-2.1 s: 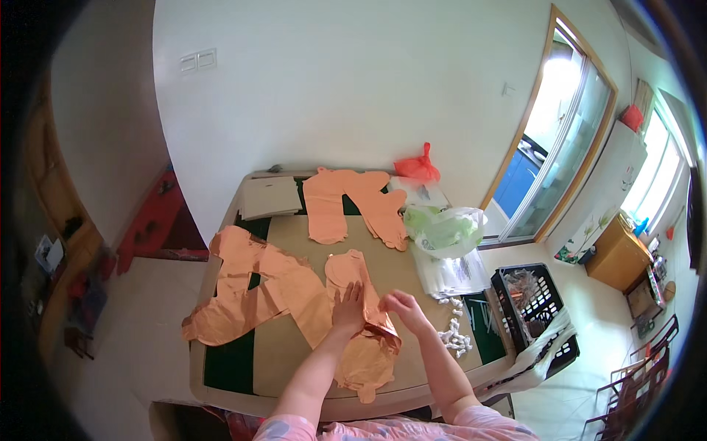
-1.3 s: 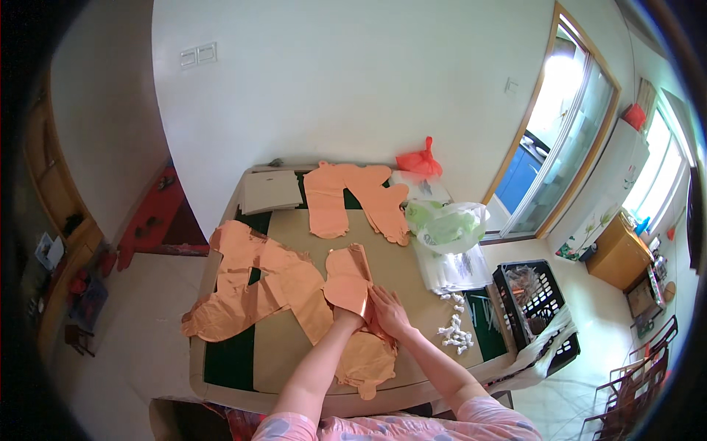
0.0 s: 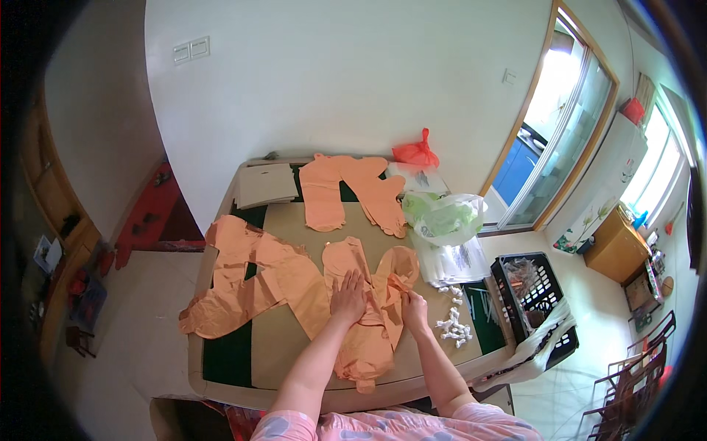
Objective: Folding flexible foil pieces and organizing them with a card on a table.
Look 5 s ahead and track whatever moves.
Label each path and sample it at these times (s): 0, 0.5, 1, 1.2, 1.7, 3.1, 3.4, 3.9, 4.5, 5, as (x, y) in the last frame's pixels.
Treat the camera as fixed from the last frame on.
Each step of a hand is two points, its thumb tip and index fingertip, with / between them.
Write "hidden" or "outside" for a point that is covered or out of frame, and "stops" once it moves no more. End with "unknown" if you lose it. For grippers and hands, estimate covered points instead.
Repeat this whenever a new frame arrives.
right hand: (402, 293)/(405, 296) (406, 294)/(408, 293) (400, 277)/(405, 279) (400, 270)/(407, 259) (386, 263)/(383, 250) (418, 279)/(423, 270) (379, 312)/(384, 289) (384, 301)/(394, 277) (393, 280)/(397, 274) (375, 301)/(376, 284)

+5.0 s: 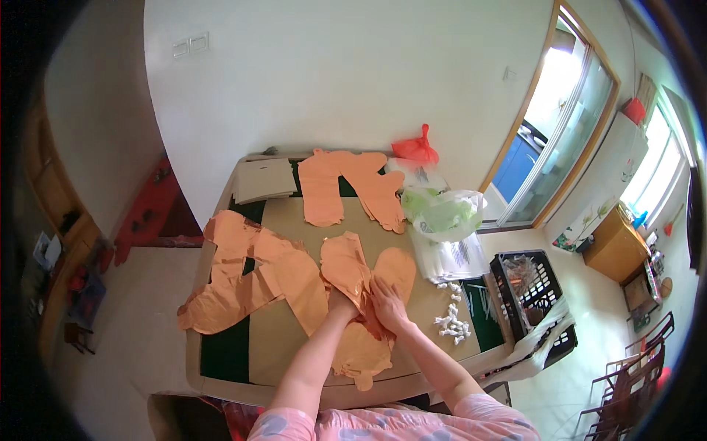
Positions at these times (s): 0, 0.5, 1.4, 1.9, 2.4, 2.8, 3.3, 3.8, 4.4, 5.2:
copper foil balloon piece: (361, 308) (358, 312) (359, 312) (361, 315) (361, 316) (362, 317) (363, 317) (351, 315) (335, 312) (339, 310)
left hand: (362, 288)/(354, 272) (354, 285)/(348, 269) (358, 311)/(357, 295) (358, 311)/(357, 294) (359, 309)/(358, 293) (360, 309)/(358, 293) (359, 309)/(357, 293) (345, 308)/(342, 291) (295, 292)/(290, 302) (289, 286)/(278, 282)
right hand: (375, 297)/(376, 280) (363, 305)/(363, 286) (374, 300)/(369, 285) (407, 371)/(389, 363) (375, 317)/(372, 300) (391, 337)/(380, 324) (391, 340)/(377, 329) (365, 296)/(364, 279) stops

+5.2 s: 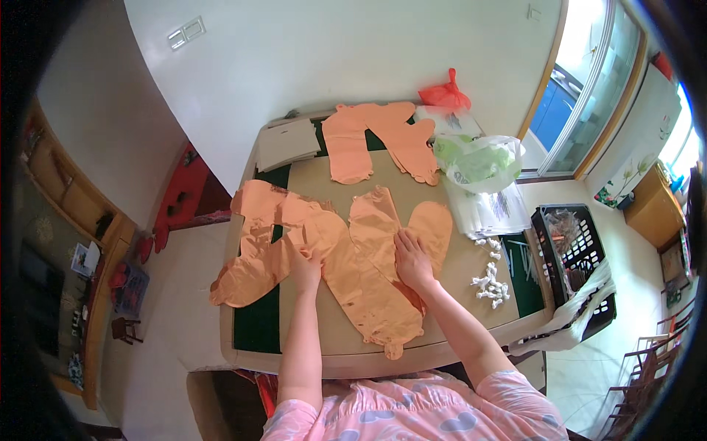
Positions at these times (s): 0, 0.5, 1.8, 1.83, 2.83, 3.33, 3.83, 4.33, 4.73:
left hand: (317, 249)/(306, 247) (314, 229)/(302, 228) (325, 245)/(322, 233) (332, 250)/(327, 236) (373, 246)/(359, 228) (385, 264)/(376, 241) (381, 256)/(364, 231) (380, 259)/(369, 236) (382, 262)/(377, 240)

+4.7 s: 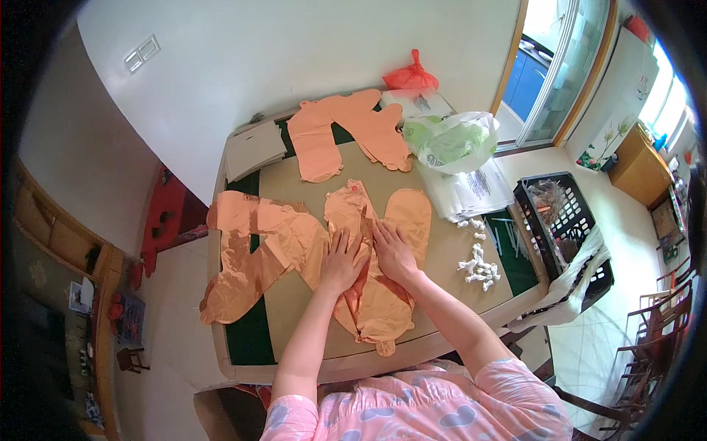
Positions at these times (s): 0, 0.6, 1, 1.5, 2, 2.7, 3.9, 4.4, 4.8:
left hand: (366, 257)/(358, 235) (363, 253)/(349, 230) (354, 260)/(341, 238) (354, 314)/(347, 285) (359, 339)/(354, 311) (377, 352)/(382, 332) (351, 291)/(344, 270) (356, 332)/(343, 297) (356, 277)/(339, 254)
right hand: (379, 246)/(376, 226) (368, 241)/(365, 224) stops

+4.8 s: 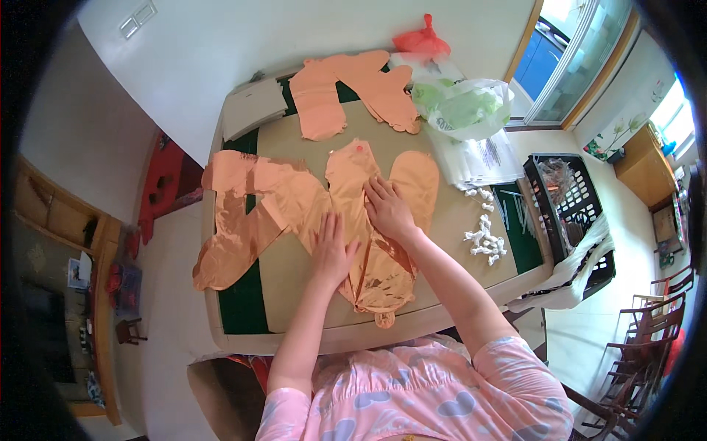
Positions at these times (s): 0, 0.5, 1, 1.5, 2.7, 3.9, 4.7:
copper foil balloon piece: (365, 236) (359, 235) (360, 235) (363, 235) (373, 237) (367, 222) (360, 189)
grey cardboard card: (254, 107) (254, 107) (254, 107) (254, 107) (254, 107) (252, 104) (318, 193)
left hand: (355, 242)/(338, 217) (346, 226)/(331, 202) (357, 304)/(342, 264) (349, 237)/(337, 210) (350, 220)/(337, 198) (247, 133)/(249, 133) (300, 224)/(304, 212)

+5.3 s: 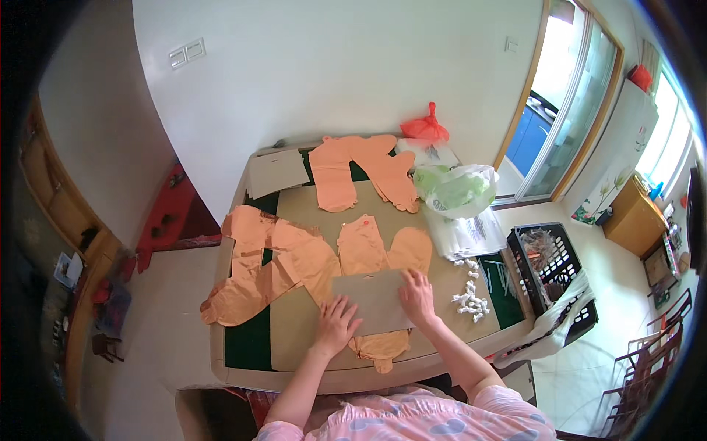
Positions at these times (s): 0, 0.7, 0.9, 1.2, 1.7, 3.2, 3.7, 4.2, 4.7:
copper foil balloon piece: (373, 343) (373, 343) (373, 343) (365, 256) (375, 307) (380, 309) stops
left hand: (360, 322)/(355, 306) (381, 318)/(378, 301) (380, 320)/(377, 302) (381, 319)/(378, 302) (377, 320)/(377, 306) (370, 300)/(358, 279) stops
right hand: (402, 293)/(402, 272) (401, 296)/(400, 282) (398, 285)/(398, 272) (381, 243)/(386, 241) (408, 274)/(402, 271) (394, 291)/(390, 274) (416, 337)/(408, 323) (410, 295)/(414, 293) (401, 299)/(410, 293)

